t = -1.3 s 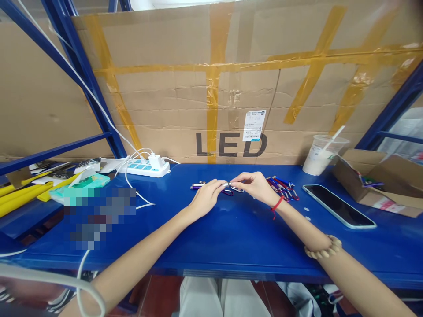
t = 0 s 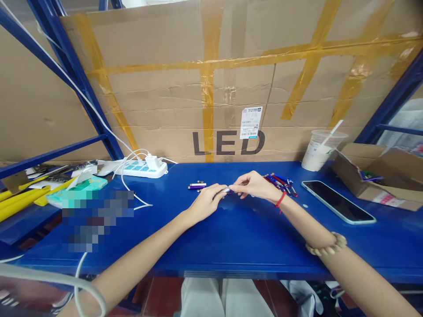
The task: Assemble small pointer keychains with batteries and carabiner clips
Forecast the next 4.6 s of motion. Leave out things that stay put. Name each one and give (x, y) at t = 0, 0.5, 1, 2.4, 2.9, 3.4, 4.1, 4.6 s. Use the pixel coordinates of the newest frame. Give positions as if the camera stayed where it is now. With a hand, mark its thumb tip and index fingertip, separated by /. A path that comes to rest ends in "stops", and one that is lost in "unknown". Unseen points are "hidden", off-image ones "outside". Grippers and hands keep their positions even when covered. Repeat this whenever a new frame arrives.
left hand: (226, 191)/(231, 192) (223, 193)/(228, 192) (224, 190)/(233, 184) (223, 192)/(227, 179) (227, 191)/(230, 188) (226, 191)/(230, 193) (229, 196)/(231, 201) (226, 194)/(230, 197)

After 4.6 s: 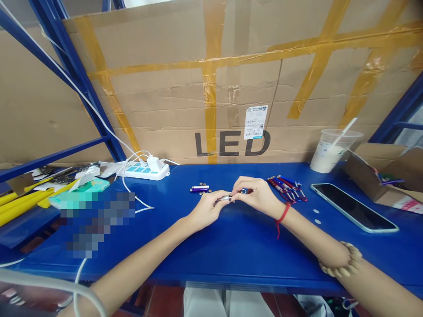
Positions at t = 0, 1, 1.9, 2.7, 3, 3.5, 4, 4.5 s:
silver pointer body: (225, 198) (223, 191) (212, 182) (214, 186) (214, 186) (212, 187) (215, 189) (222, 190)
silver pointer end cap: (231, 197) (231, 189) (213, 176) (215, 180) (215, 180) (215, 181) (217, 183) (226, 189)
red carabiner clip: hidden hidden (251, 187) (232, 193) (235, 193) (232, 196) (232, 195) (231, 183)
left hand: (230, 199)/(234, 201) (230, 192)/(232, 188) (217, 175)/(216, 186) (226, 187)/(218, 193) (224, 186)/(215, 193) (226, 186)/(215, 194) (227, 187)/(217, 194) (226, 181)/(224, 188)
right hand: (230, 195)/(233, 198) (234, 180)/(234, 185) (252, 191)/(251, 188) (227, 193)/(223, 190) (226, 196)/(224, 196) (226, 199)/(227, 202) (225, 195)/(230, 204) (231, 184)/(228, 185)

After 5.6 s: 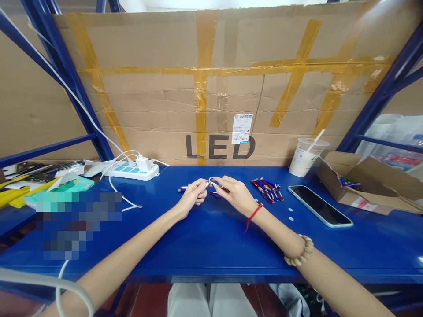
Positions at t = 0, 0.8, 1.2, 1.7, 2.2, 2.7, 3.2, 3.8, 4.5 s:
silver pointer body: (205, 186) (208, 190) (211, 200) (230, 209) (260, 199) (258, 194) (255, 189) (253, 187) (253, 187)
silver pointer end cap: (209, 183) (215, 197) (218, 204) (233, 220) (263, 205) hidden hidden hidden hidden
red carabiner clip: (215, 182) (215, 198) (222, 213) (227, 226) (261, 209) (259, 206) (261, 204) hidden hidden
purple pointer body: (183, 189) (183, 189) (183, 189) (183, 189) (183, 189) (183, 189) (183, 189) (183, 189) (197, 189)
left hand: (209, 180)/(209, 187) (214, 185)/(210, 185) (213, 185)/(211, 183) (205, 177)/(202, 180) (207, 183)/(206, 183) (208, 184)/(206, 183) (208, 184)/(206, 183) (207, 194)/(209, 186) (201, 189)/(203, 187)
right hand: (215, 186)/(210, 181) (214, 178)/(198, 187) (209, 184)/(197, 200) (216, 185)/(211, 183) (239, 177)/(240, 177) (239, 178)/(238, 172) (253, 191)/(251, 188) (224, 191)/(222, 184) (221, 193)/(222, 190)

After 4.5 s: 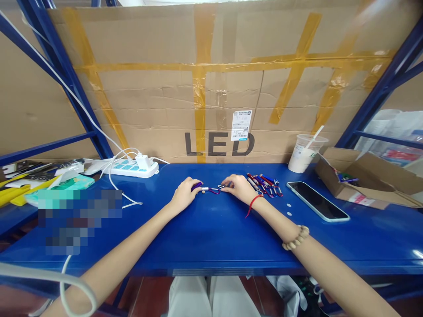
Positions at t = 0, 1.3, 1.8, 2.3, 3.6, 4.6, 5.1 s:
small button battery: hidden hidden (216, 194) (208, 198) (212, 183) (209, 186) hidden
left hand: (201, 186)/(203, 184) (202, 172)/(204, 183) (212, 181)/(212, 190) (208, 178)/(207, 187) (210, 186)/(213, 187) (209, 188)/(214, 188) (196, 188)/(206, 191)
right hand: (221, 190)/(221, 186) (208, 198)/(203, 193) (208, 199)/(207, 197) (208, 200)/(208, 200) (215, 186)/(212, 185) (210, 188)/(210, 187) (215, 189)/(217, 191)

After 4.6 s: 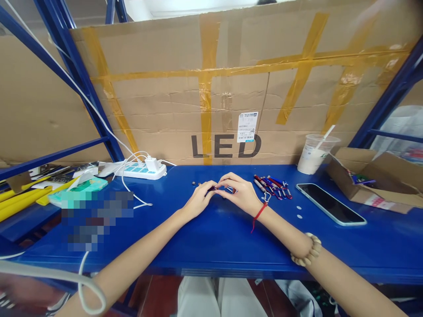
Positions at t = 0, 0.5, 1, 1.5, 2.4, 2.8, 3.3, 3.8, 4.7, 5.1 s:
purple pointer body: (212, 188) (205, 189) (209, 186) (209, 185) (212, 189) (210, 186) (210, 190) (214, 189) (215, 190) (204, 178)
small button battery: hidden (220, 199) (220, 199) (220, 199) (220, 199) (220, 202) (215, 190) (215, 185) hidden hidden
left hand: (216, 189)/(221, 189) (203, 189)/(213, 192) (211, 186)/(214, 187) (213, 182)/(217, 185) (219, 191)/(218, 189) (216, 188)/(214, 185) (217, 190)/(212, 192) (217, 190)/(216, 193) (216, 192)/(216, 193) (207, 179)/(206, 180)
right hand: (217, 190)/(217, 188) (222, 190)/(224, 192) (217, 197)/(215, 195) (218, 200)/(216, 195) (228, 199)/(225, 195) (223, 202)/(221, 200) (222, 187)/(220, 189) (220, 187)/(218, 187) (216, 193)/(216, 192) (219, 189)/(217, 184)

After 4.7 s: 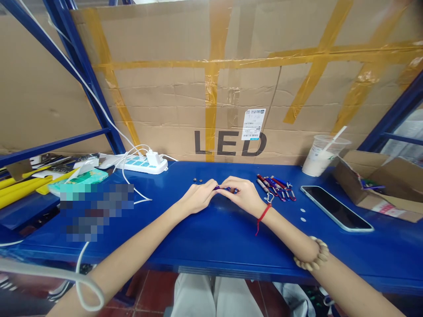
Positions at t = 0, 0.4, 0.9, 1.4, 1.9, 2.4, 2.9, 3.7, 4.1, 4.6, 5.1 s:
purple pointer body: (217, 188) (206, 174) (210, 182) (215, 185) (214, 182) (214, 182) (213, 183) (215, 186) (204, 170) (198, 179) (203, 183)
small button battery: hidden hidden hidden (219, 196) (220, 196) (223, 175) (219, 180) hidden hidden hidden hidden
left hand: (218, 190)/(217, 190) (209, 176)/(208, 177) (216, 184)/(214, 182) (218, 186)/(218, 187) (216, 184)/(218, 182) (217, 185)/(218, 182) (217, 185)/(218, 182) (218, 189)/(219, 187) (206, 173)/(207, 171) (204, 181)/(200, 181) (205, 191)/(205, 186)
right hand: (218, 190)/(218, 190) (221, 187)/(219, 181) (219, 196)/(214, 191) (220, 196)/(218, 196) (220, 197)/(220, 196) (227, 181)/(221, 178) (224, 185)/(218, 182) (221, 188)/(220, 190) (221, 187)/(216, 176) (218, 196)/(214, 192) (218, 194)/(214, 193)

